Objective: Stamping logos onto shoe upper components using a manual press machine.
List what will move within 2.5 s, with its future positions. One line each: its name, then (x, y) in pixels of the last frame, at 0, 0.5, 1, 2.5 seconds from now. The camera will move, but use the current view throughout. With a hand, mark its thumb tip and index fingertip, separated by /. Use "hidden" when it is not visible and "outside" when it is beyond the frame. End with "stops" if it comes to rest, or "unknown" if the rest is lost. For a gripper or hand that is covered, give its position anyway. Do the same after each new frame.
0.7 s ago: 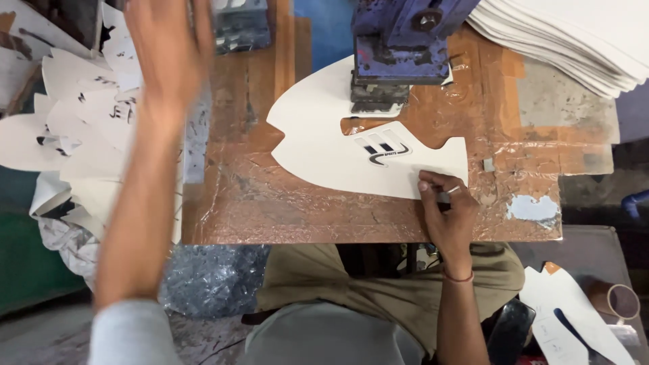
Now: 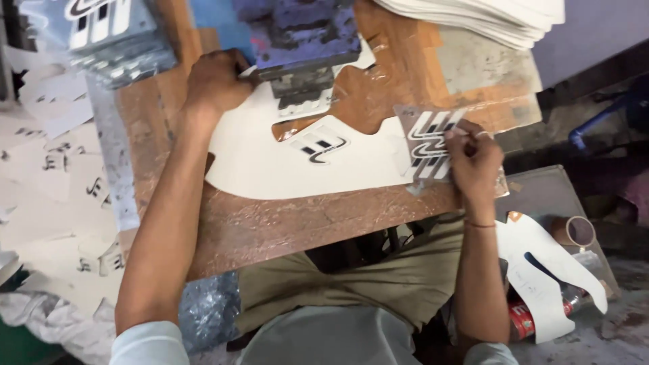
white shoe upper with logos: (279, 157) (161, 270) (137, 276) (137, 276)
clear logo transfer sheet: (431, 145) (463, 160) stops
left hand: (261, 78)/(243, 68) (136, 197)/(114, 204) (221, 197)/(195, 159) (291, 133)/(253, 91)
right hand: (449, 134)/(456, 125) (489, 60)/(505, 34) unknown

